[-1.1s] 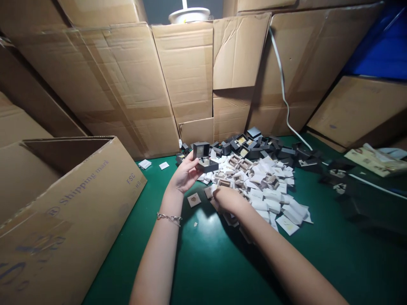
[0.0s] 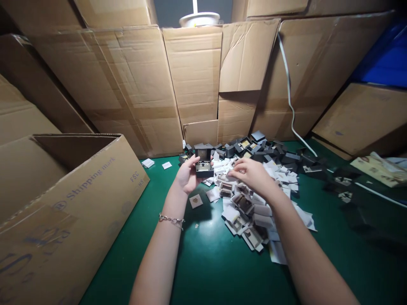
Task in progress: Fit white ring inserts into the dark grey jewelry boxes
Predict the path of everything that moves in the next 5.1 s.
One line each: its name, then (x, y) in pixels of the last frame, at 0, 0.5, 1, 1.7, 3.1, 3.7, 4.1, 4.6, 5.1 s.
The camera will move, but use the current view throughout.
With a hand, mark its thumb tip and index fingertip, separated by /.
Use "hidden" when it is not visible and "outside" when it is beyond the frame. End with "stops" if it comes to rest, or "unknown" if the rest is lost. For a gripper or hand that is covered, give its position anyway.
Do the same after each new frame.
dark grey jewelry box: (204, 163) (217, 169) (220, 168) (215, 168) (199, 164) (204, 161) (199, 155) (229, 168) (231, 171)
white box insert: (231, 172) (221, 158) (220, 169) (214, 167) (201, 169) (205, 162) (200, 156) (231, 173) (224, 170)
white lid liner: hidden hidden hidden hidden hidden hidden (212, 173) (230, 161) (229, 169)
left hand: (200, 158)/(207, 152) (209, 155)/(222, 153) (214, 155)/(221, 154) (205, 154)/(218, 154) (204, 159)/(203, 156) (205, 163)/(199, 155) (201, 156)/(203, 152) (232, 171)/(230, 159) (238, 182)/(231, 160)
right hand: (229, 173)/(230, 177) (226, 167)/(223, 167) (221, 176)/(221, 179) (215, 185)/(213, 179) (220, 178)/(220, 164) (212, 197)/(211, 189) (228, 183)/(211, 175) (234, 160)/(235, 157) (232, 162)/(232, 157)

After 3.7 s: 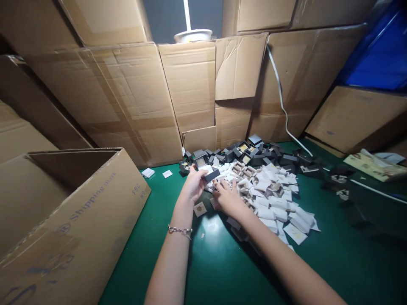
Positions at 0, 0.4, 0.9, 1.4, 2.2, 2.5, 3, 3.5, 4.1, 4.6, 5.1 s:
dark grey jewelry box: (207, 169) (202, 164) (232, 176) (234, 179) (215, 170) (208, 167) (202, 166) (201, 166) (200, 165) (201, 164) (197, 167)
white box insert: (207, 170) (203, 166) (235, 181) (227, 178) (216, 174) (210, 169) (203, 167) hidden hidden (200, 166) (196, 168)
white lid liner: hidden (215, 180) (233, 168) (232, 177) (210, 163) (201, 162) (194, 164) (194, 164) (193, 164) (193, 162) hidden
white ring insert: hidden hidden hidden hidden hidden hidden (234, 178) (231, 176) (214, 183) (210, 185) (209, 220)
left hand: (208, 171)/(201, 164) (205, 166)/(205, 161) (236, 180)/(232, 166) (243, 190)/(233, 168) (218, 167)/(212, 164) (212, 166)/(205, 165) (201, 165)/(205, 163) unknown
right hand: (216, 204)/(214, 196) (232, 190)/(214, 183) (237, 168)/(236, 164) (234, 170)/(234, 164) (228, 194)/(229, 191) (228, 190)/(226, 194) (231, 180)/(230, 181) (237, 169)/(234, 167) (220, 185)/(216, 183) (214, 192)/(208, 183) (216, 193)/(214, 186)

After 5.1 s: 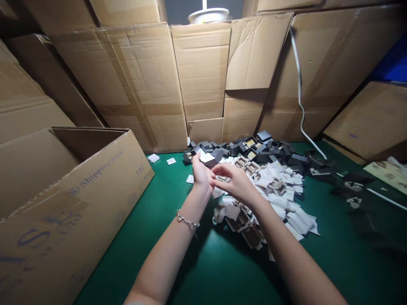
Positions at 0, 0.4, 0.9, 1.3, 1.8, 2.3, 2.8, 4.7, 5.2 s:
dark grey jewelry box: (196, 154) (194, 156) (190, 155) (193, 153) (196, 151) (206, 151) (230, 161) hidden (221, 162)
white box insert: (196, 155) (194, 156) (191, 155) (193, 154) (196, 153) (208, 154) hidden hidden hidden
white lid liner: hidden hidden hidden hidden hidden (199, 144) hidden hidden (221, 155)
white ring insert: (202, 205) (199, 230) (196, 223) (200, 220) (198, 220) (244, 174) (243, 162) (225, 170) (222, 169)
right hand: (212, 180)/(212, 174) (212, 213)/(208, 201) (202, 229)/(195, 215) (206, 225)/(196, 211) (201, 220)/(197, 215) (242, 181)/(239, 170) (238, 170)/(241, 155) (228, 172)/(225, 170) (228, 171)/(221, 169)

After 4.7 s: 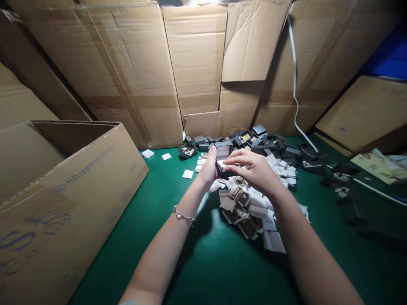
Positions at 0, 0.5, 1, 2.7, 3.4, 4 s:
dark grey jewelry box: hidden (218, 155) (213, 154) (163, 164) (158, 177) (158, 177)
white ring insert: (223, 164) (219, 162) (216, 161) (163, 172) (155, 181) (155, 181)
right hand: (225, 166)/(222, 164) (225, 164)/(217, 163) (224, 165)/(218, 161) (234, 168)/(232, 156) (252, 169)/(252, 159) (205, 197)/(203, 186)

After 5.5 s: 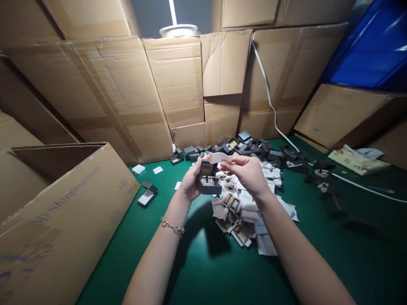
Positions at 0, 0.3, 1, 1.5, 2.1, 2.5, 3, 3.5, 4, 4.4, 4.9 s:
dark grey jewelry box: (210, 178) (211, 180) (204, 180) (203, 182) (199, 171) (207, 172) (212, 172) (213, 170) (213, 173) (215, 175) (208, 172)
white box insert: (217, 158) (208, 169) (202, 179) (200, 176) (198, 172) hidden hidden hidden hidden hidden hidden
left hand: (201, 157)/(213, 156) (200, 158)/(216, 161) (201, 162)/(212, 163) (202, 165)/(212, 165) (191, 153)/(198, 154) (211, 169)/(209, 165) (211, 177)/(214, 164) (210, 176)/(212, 163) (214, 180)/(214, 167) (217, 176)/(217, 170) (213, 168)/(209, 163)
right hand: (219, 164)/(219, 162) (217, 170)/(211, 170) (207, 180)/(210, 186) (205, 188)/(205, 192) (206, 184)/(201, 185) (211, 183)/(204, 175) (216, 176)/(211, 173) (216, 175)/(214, 172) (215, 170)/(216, 171) (218, 169)/(218, 171) (211, 174)/(211, 163)

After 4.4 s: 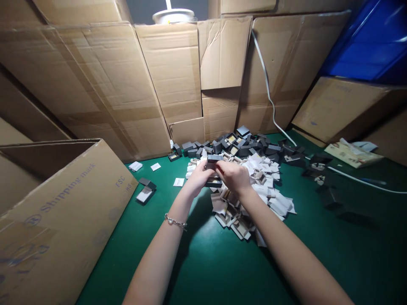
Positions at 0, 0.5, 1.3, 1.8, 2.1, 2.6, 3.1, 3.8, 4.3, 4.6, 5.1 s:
dark grey jewelry box: (214, 170) (207, 168) (214, 168) (216, 162) (221, 172) (223, 165) (200, 154) (205, 157) (218, 164) (218, 167) (214, 164)
white box insert: hidden hidden hidden hidden hidden (223, 171) (201, 155) (206, 157) (218, 166) (219, 170) hidden
white lid liner: hidden hidden hidden hidden hidden hidden hidden (230, 155) (229, 153) (220, 157) (213, 160)
left hand: (216, 172)/(216, 165) (212, 164)/(208, 158) (207, 168)/(213, 159) (220, 167)/(218, 156) (218, 164)/(221, 165) (220, 169)/(221, 162) (196, 157)/(205, 154) (201, 158)/(210, 157) (215, 164)/(215, 162) (219, 167)/(218, 161) (222, 167)/(217, 159)
right hand: (217, 165)/(217, 166) (210, 170)/(210, 159) (217, 165)/(213, 160) (224, 162)/(218, 154) (230, 166)/(219, 152) (231, 153)/(229, 140) (219, 193)/(221, 186) (231, 163)/(226, 151) (232, 152)/(234, 150) (222, 161)/(226, 161) (217, 161)/(219, 163)

